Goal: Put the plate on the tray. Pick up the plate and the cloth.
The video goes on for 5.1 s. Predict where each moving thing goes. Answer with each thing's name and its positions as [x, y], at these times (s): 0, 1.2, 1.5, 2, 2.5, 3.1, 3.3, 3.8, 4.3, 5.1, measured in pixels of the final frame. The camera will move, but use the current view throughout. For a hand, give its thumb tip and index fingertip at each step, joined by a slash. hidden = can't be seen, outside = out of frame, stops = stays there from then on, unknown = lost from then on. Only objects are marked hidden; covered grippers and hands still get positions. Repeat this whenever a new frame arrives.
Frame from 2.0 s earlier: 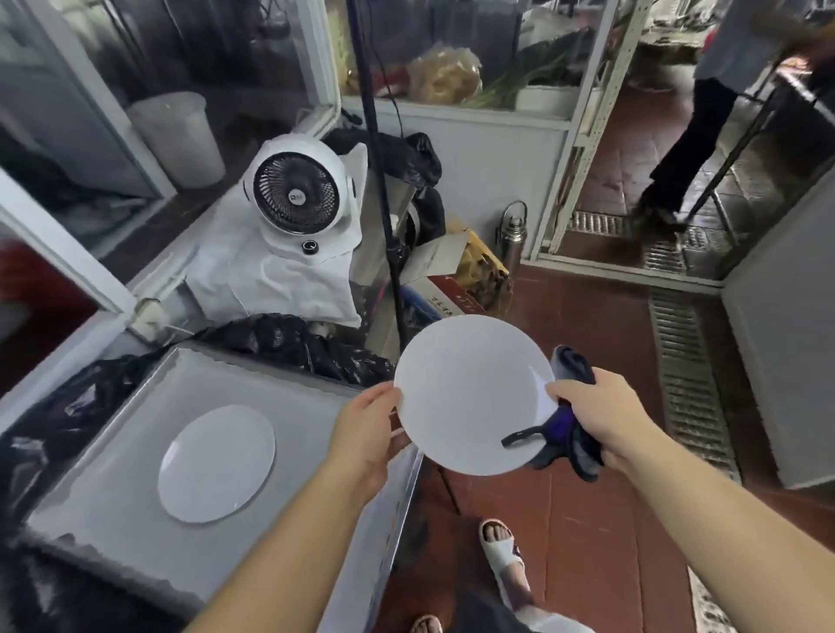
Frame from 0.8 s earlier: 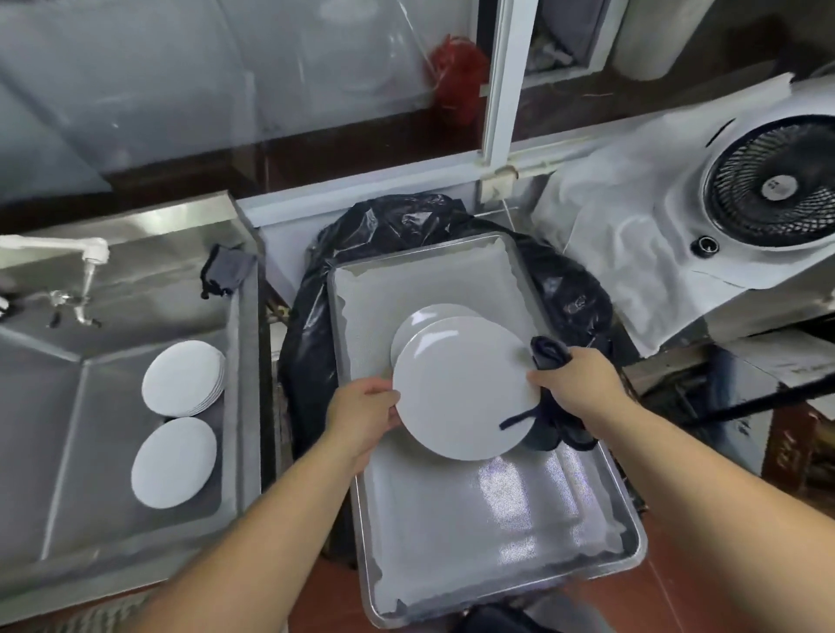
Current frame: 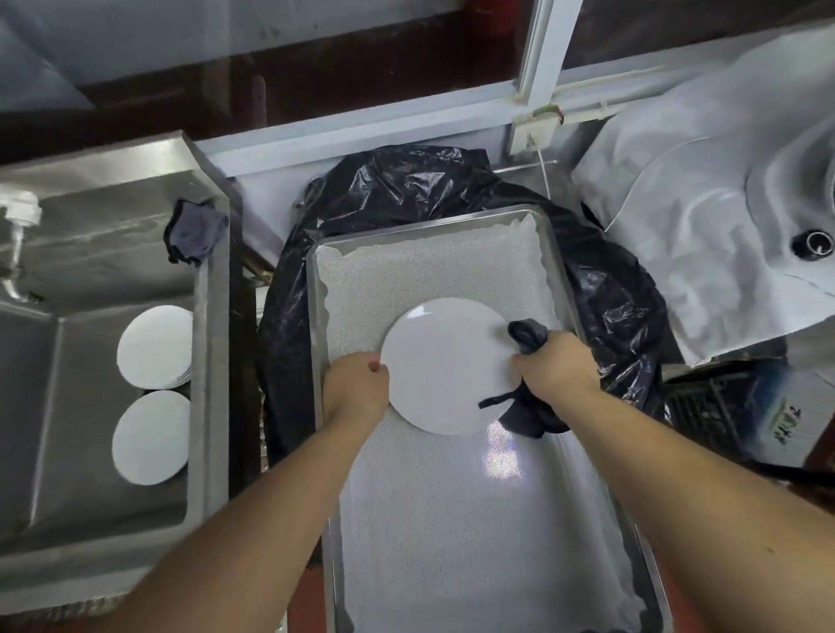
round white plate: [451, 365] [450, 343] stops
dark grey and purple cloth: [530, 385] [568, 435] [561, 467] [507, 605] outside outside outside outside outside [120, 458]
left hand: [374, 370]/[386, 384] [366, 400]/[373, 406] [359, 458]/[356, 426] outside outside outside outside outside outside [32, 477]/[54, 465]
right hand: [526, 359]/[527, 357] [556, 391]/[570, 408] [545, 438]/[555, 442] [538, 602]/[513, 599] outside outside outside outside outside [125, 441]/[125, 441]

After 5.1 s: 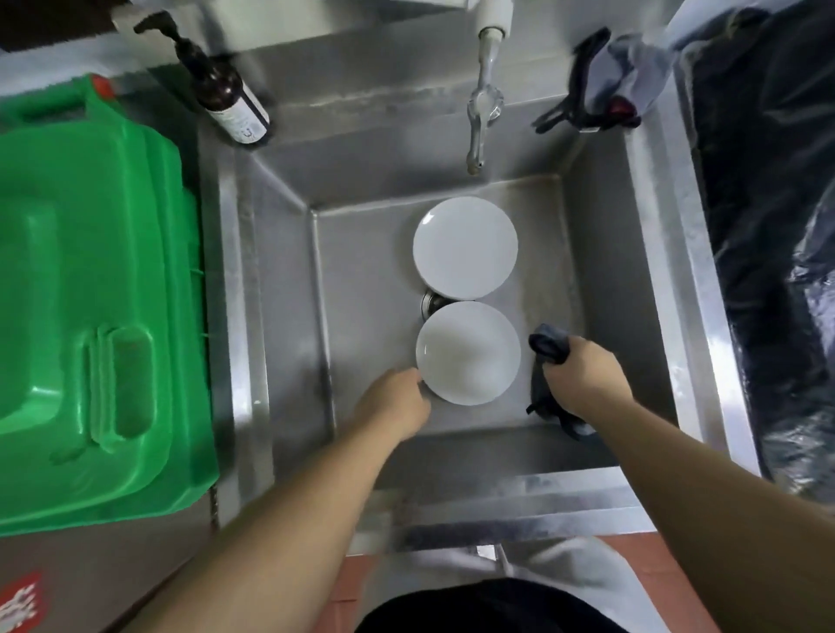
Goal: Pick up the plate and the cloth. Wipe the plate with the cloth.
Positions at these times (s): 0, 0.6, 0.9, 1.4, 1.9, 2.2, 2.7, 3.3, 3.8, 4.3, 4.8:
dark grey and purple cloth: [552, 378] [548, 357] [558, 358] [566, 369] [568, 388] [572, 390] [563, 281] [626, 56] [734, 23] [635, 315] outside
round white plate: [468, 352] [468, 350] [468, 351] [459, 355] [428, 364] [418, 367] [484, 295] [689, 288] [690, 286] [620, 253] [667, 263]
left hand: [419, 394]/[421, 381] [420, 368]/[424, 374] [421, 364]/[418, 364] [414, 373]/[416, 368] [401, 388]/[407, 374] [380, 389]/[388, 378] [442, 377]/[428, 291] [554, 405]/[588, 257] [552, 445]/[619, 243] [501, 396]/[591, 238] unknown
right hand: [552, 358]/[554, 359] [550, 338]/[554, 341] [558, 339]/[560, 339] [572, 350]/[572, 351] [574, 365]/[578, 359] [581, 366]/[576, 353] [582, 319]/[498, 221] [561, 194]/outside [678, 11]/outside [550, 332]/[560, 116] outside

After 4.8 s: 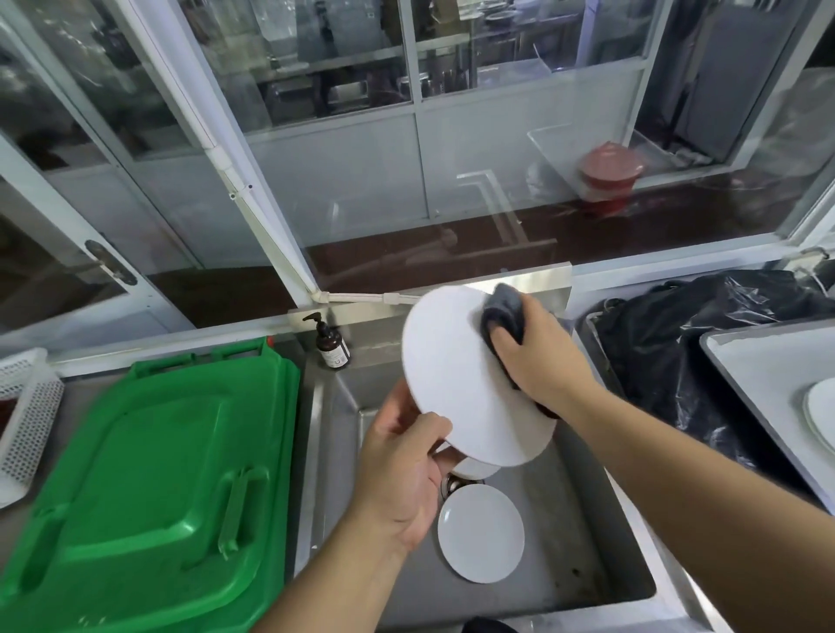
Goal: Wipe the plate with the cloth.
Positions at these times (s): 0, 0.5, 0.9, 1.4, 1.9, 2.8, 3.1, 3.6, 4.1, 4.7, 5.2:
dark grey and purple cloth: [505, 326] [528, 352] [526, 356] [515, 394] [537, 356] [536, 355] [514, 394] [532, 350] [518, 385] [516, 370] [534, 356]
round white plate: [479, 376] [464, 362] [465, 380] [461, 358] [475, 373] [471, 361] [465, 353] [468, 359] [459, 355] [451, 346] [467, 360]
left hand: [452, 425]/[449, 372] [438, 414]/[431, 359] [417, 372]/[423, 368] [439, 378]/[451, 373] [430, 382]/[432, 364] [428, 389]/[443, 363] [472, 416]/[455, 359] [417, 379]/[435, 355] [466, 420]/[453, 369] [445, 396]/[446, 355] [405, 371]/[426, 355]
right hand: [492, 323]/[506, 316] [508, 336]/[512, 331] [507, 340]/[506, 340] [507, 372]/[502, 369] [519, 341]/[517, 347] [518, 336]/[517, 340] [506, 363]/[506, 371] [511, 331]/[512, 337] [506, 356]/[506, 362] [507, 340]/[506, 348] [512, 334]/[513, 340]

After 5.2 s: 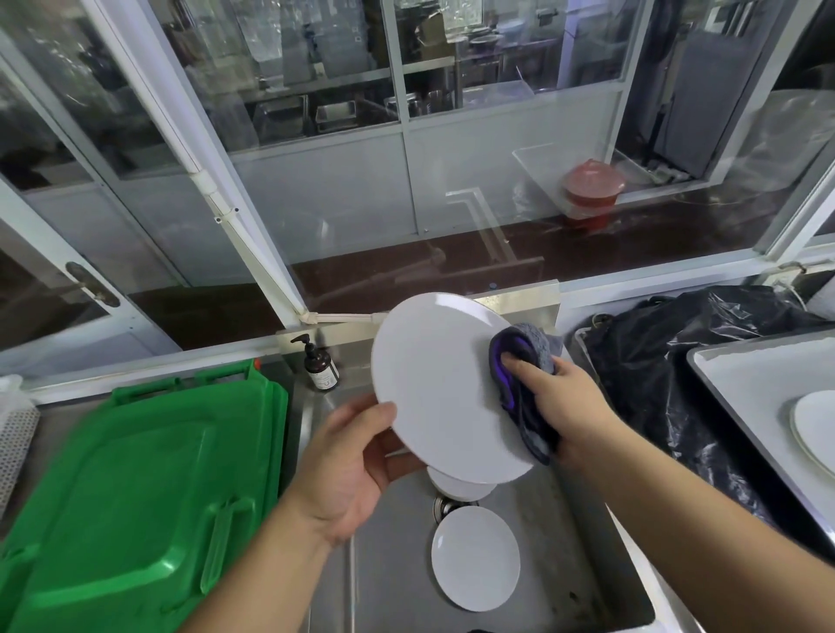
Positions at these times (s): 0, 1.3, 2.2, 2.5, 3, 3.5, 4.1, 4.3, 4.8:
dark grey and purple cloth: [524, 381] [461, 395] [512, 401] [515, 411] [548, 433] [550, 419] [518, 393] [515, 403] [536, 390]
round white plate: [457, 388] [464, 383] [470, 396] [463, 383] [463, 383] [431, 395] [443, 382] [450, 379] [462, 409]
left hand: [394, 403]/[415, 385] [442, 437]/[452, 411] [469, 471]/[459, 384] [438, 460]/[454, 377] [376, 389]/[394, 385] [372, 406]/[378, 380] [399, 408]/[405, 378] [420, 415]/[426, 390] [410, 414]/[421, 391]
right hand: [501, 358]/[502, 365] [451, 434]/[432, 360] [508, 329]/[473, 359] [481, 353]/[460, 365] [524, 368]/[497, 368] [580, 359]/[517, 357] [518, 352]/[495, 359] [520, 363]/[495, 370] [521, 354]/[494, 372]

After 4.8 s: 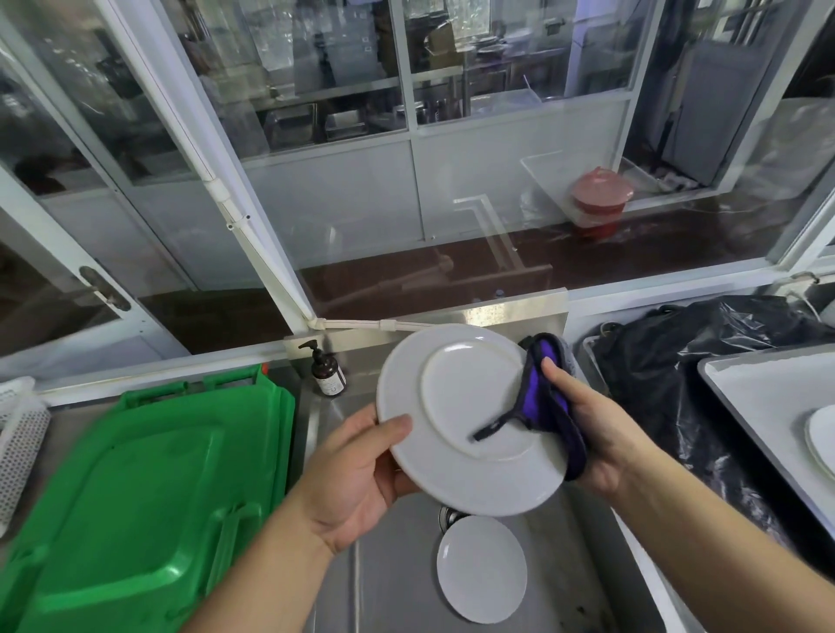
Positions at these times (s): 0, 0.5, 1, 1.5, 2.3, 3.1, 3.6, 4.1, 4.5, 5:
dark grey and purple cloth: [547, 401] [528, 412] [548, 400] [547, 403] [542, 413] [546, 414] [532, 419] [483, 381] [472, 344] [494, 409]
round white plate: [472, 419] [459, 394] [468, 403] [471, 406] [471, 401] [476, 400] [467, 398] [466, 400] [488, 422] [458, 400]
left hand: [420, 423]/[431, 401] [432, 417]/[434, 397] [415, 415]/[426, 386] [412, 407]/[419, 384] [453, 420]/[450, 401] [456, 441]/[451, 411] [456, 441]/[464, 411] [462, 445]/[477, 423] [481, 457]/[489, 426] [466, 447]/[470, 416]
right hand: [532, 364]/[504, 381] [527, 372]/[499, 383] [543, 360]/[514, 373] [539, 366]/[516, 383] [542, 371]/[519, 392] [547, 370]/[520, 391] [542, 377]/[527, 398] [467, 413]/[466, 354] [470, 350]/[454, 344] [482, 399]/[474, 376]

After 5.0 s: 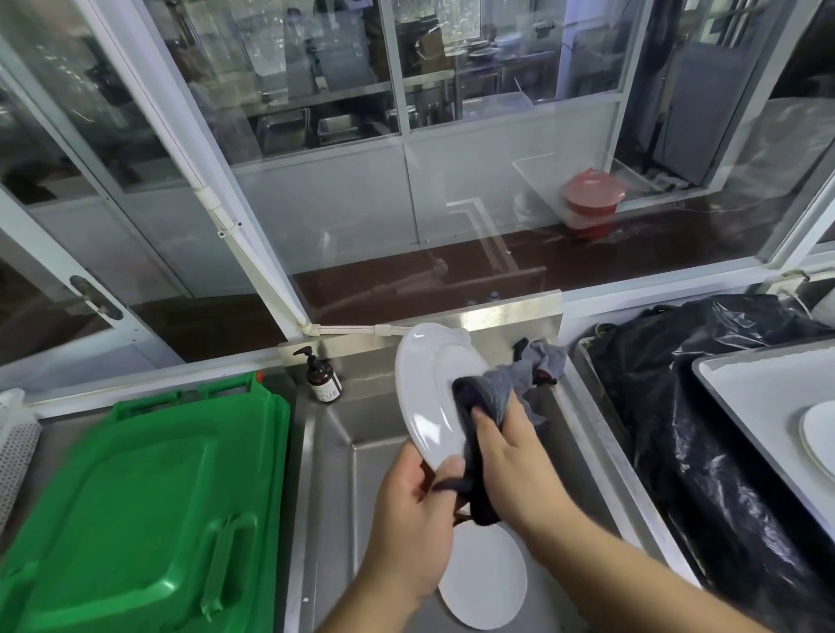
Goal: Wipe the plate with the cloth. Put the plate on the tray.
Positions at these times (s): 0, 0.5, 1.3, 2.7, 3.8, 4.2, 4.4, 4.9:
dark grey and purple cloth: [489, 415] [457, 368] [494, 419] [659, 533] hidden hidden hidden hidden
round white plate: [453, 407] [498, 448] [471, 415] [537, 485] hidden hidden hidden hidden
left hand: [461, 455]/[465, 423] [496, 477]/[501, 445] [476, 494]/[486, 450] [443, 461]/[461, 457] outside unknown
right hand: [476, 404]/[468, 382] [451, 378]/[434, 345] [496, 374]/[473, 383] [611, 504]/[620, 492] unknown

